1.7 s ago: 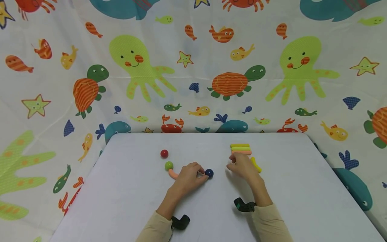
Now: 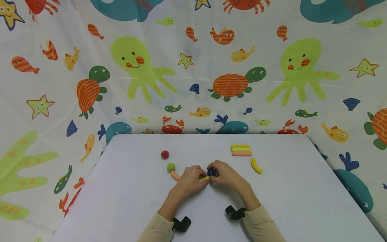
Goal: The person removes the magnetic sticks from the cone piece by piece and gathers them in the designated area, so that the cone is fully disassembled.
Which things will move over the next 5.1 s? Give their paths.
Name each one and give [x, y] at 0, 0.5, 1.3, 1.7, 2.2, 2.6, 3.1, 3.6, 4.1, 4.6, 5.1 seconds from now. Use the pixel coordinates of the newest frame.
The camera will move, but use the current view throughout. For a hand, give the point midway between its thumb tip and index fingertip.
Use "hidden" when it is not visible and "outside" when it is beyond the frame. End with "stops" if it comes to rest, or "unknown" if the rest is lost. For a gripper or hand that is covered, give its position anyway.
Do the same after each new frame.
dark blue ball: [212, 172] [212, 172] [214, 171] [214, 171] [214, 171] [217, 166] [228, 156] [240, 148] [252, 146] [262, 148] [263, 148]
right hand: [205, 175] [206, 175] [207, 174] [207, 174] [207, 173] [210, 168] [222, 157] [233, 149] [247, 146] [257, 148] [260, 149]

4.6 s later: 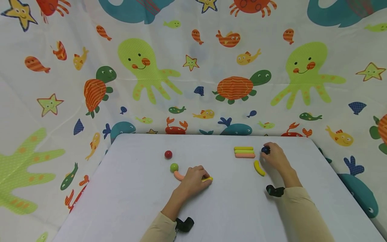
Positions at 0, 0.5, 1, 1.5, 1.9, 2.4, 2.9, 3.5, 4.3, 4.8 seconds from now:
left hand: [207, 181] [206, 181] [206, 181] [206, 181] [206, 181] [207, 181] [207, 181] [204, 175] [193, 176] [192, 177]
right hand: [261, 150] [263, 151] [263, 151] [263, 151] [264, 151] [263, 150] [265, 146] [252, 149] [233, 156] [223, 161]

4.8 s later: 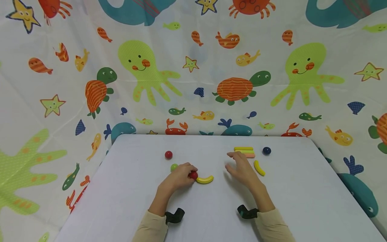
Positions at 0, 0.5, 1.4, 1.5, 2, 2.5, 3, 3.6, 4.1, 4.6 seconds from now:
yellow curved stick: [205, 181] [211, 179] [216, 178] [216, 178] [215, 178] [215, 178] [219, 176] [220, 176] [222, 175] [227, 168]
red ball: [193, 175] [201, 175] [207, 176] stops
light green ball: [174, 167] [179, 172] [184, 175] stops
left hand: [192, 177] [199, 176] [206, 177] stops
right hand: [223, 161] [215, 167] [209, 179] [209, 180] [209, 180] [209, 180] [213, 178] [214, 178] [217, 177] [223, 171]

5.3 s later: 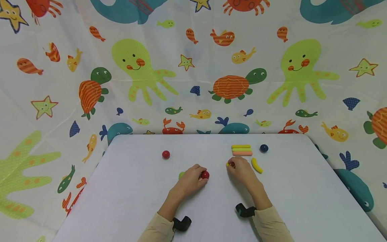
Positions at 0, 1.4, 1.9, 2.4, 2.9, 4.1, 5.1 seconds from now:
yellow curved stick: [229, 165] [247, 161] [248, 160] hidden hidden [252, 168] [252, 168]
right hand: [225, 167] [244, 164] [245, 163] [243, 162] [238, 159] [214, 169] [206, 179]

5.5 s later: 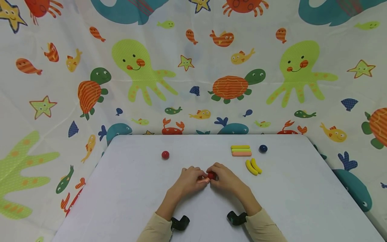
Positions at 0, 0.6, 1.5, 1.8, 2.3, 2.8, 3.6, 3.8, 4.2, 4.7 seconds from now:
red ball: [212, 175] [213, 175] [217, 170] [221, 167] [233, 159] [245, 153] [262, 151] [266, 154] stops
right hand: [205, 178] [207, 177] [211, 172] [214, 169] [227, 159] [241, 153] [258, 151] [262, 154] stops

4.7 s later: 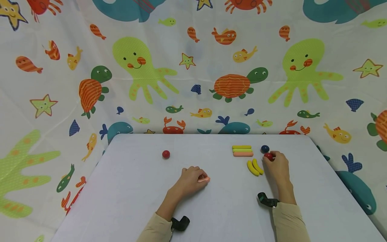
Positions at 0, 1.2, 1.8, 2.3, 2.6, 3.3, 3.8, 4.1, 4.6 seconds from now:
light green ball: hidden hidden hidden [189, 172] [189, 175] [193, 175] [197, 175] [199, 174] [201, 174]
left hand: [204, 180] [203, 179] [201, 177] [191, 173] [188, 176] [192, 176] [196, 176] [198, 175] [200, 175]
right hand: [266, 156] [266, 155] [266, 149] [258, 147] [251, 148] [231, 154] [215, 164] [209, 170] [204, 176]

